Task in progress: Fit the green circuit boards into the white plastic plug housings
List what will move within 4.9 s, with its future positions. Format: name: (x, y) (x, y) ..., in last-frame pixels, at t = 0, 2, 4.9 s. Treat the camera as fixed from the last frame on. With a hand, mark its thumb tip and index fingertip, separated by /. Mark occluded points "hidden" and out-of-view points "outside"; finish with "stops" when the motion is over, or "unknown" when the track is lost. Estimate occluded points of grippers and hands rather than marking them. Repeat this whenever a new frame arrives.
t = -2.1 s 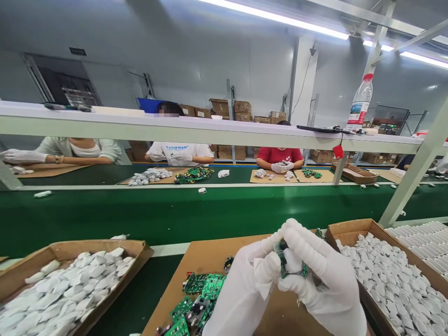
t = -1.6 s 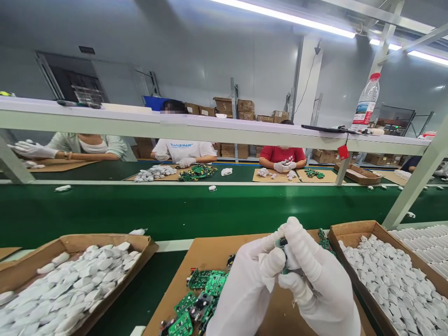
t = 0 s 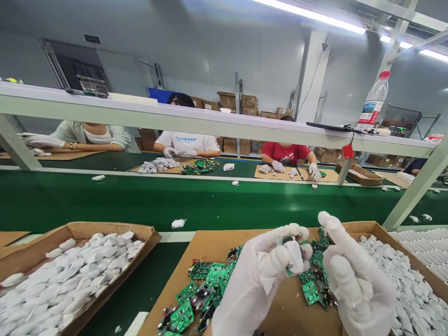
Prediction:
green circuit board: (288, 254) (301, 256) (303, 257)
white plastic piece: (294, 257) (304, 256) (305, 268)
left hand: (292, 247)/(303, 235) (303, 241)/(310, 262) (306, 256)/(308, 242)
right hand: (325, 266)/(326, 227) (296, 273)/(300, 235) (304, 268)/(311, 221)

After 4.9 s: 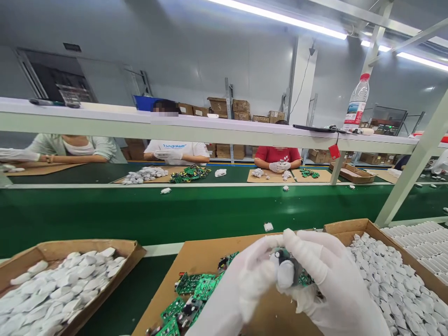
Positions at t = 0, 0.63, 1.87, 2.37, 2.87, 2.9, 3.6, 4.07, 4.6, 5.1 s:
green circuit board: (283, 262) (288, 272) (280, 269) (273, 270) (273, 267) (275, 266) (282, 266) (291, 272) (289, 265) (291, 264)
white plastic piece: (286, 274) (284, 280) (285, 280) (277, 277) (278, 270) (279, 269) (287, 264) (291, 268) (289, 260) (291, 257)
left hand: (288, 262)/(293, 246) (291, 258)/(290, 274) (292, 253)/(286, 284) (295, 260)/(274, 294) (264, 238)/(267, 289) (266, 238)/(269, 288) (277, 259)/(270, 284) (273, 255)/(274, 290) (284, 249)/(276, 269) (286, 247)/(283, 268)
right hand: (285, 274)/(285, 226) (280, 288)/(279, 237) (276, 281)/(278, 257) unknown

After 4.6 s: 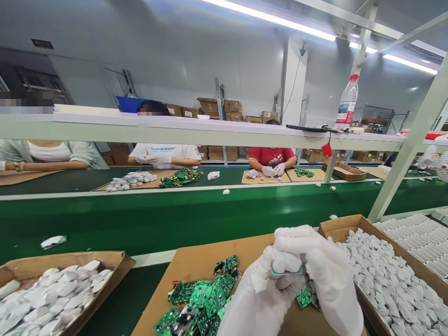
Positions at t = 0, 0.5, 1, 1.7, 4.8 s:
green circuit board: (286, 265) (288, 264) (278, 267) (277, 268) hidden
left hand: (281, 249)/(274, 270) (283, 247)/(280, 268) (272, 244)/(274, 284) (273, 248)/(277, 287) unknown
right hand: (290, 253)/(279, 261) (311, 256)/(287, 230) (290, 288)/(282, 235) (285, 283)/(281, 226) unknown

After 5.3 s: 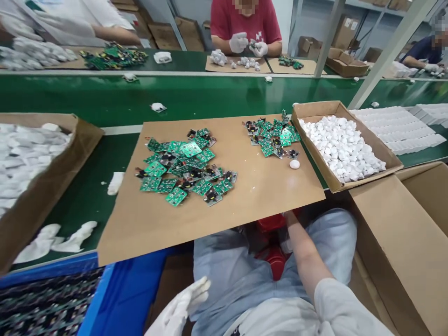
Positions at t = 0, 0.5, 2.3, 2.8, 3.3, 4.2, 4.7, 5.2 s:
red plastic stool: hidden (276, 211) hidden hidden (263, 225) stops
left hand: (191, 282)/(208, 273) (196, 313)/(209, 295) outside (214, 309)/(230, 283) (222, 254)/(238, 249) (186, 125)/(195, 126) (196, 127)/(203, 128) (188, 127)/(197, 129)

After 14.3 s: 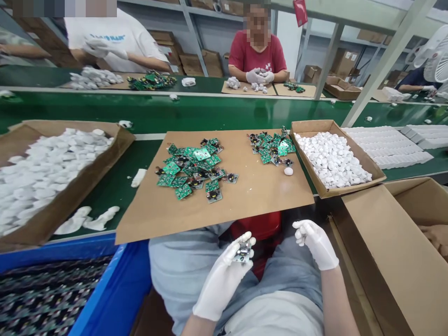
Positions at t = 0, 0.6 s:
green circuit board: (243, 253) (243, 266)
left hand: (240, 243)/(247, 234) (239, 254)/(249, 246)

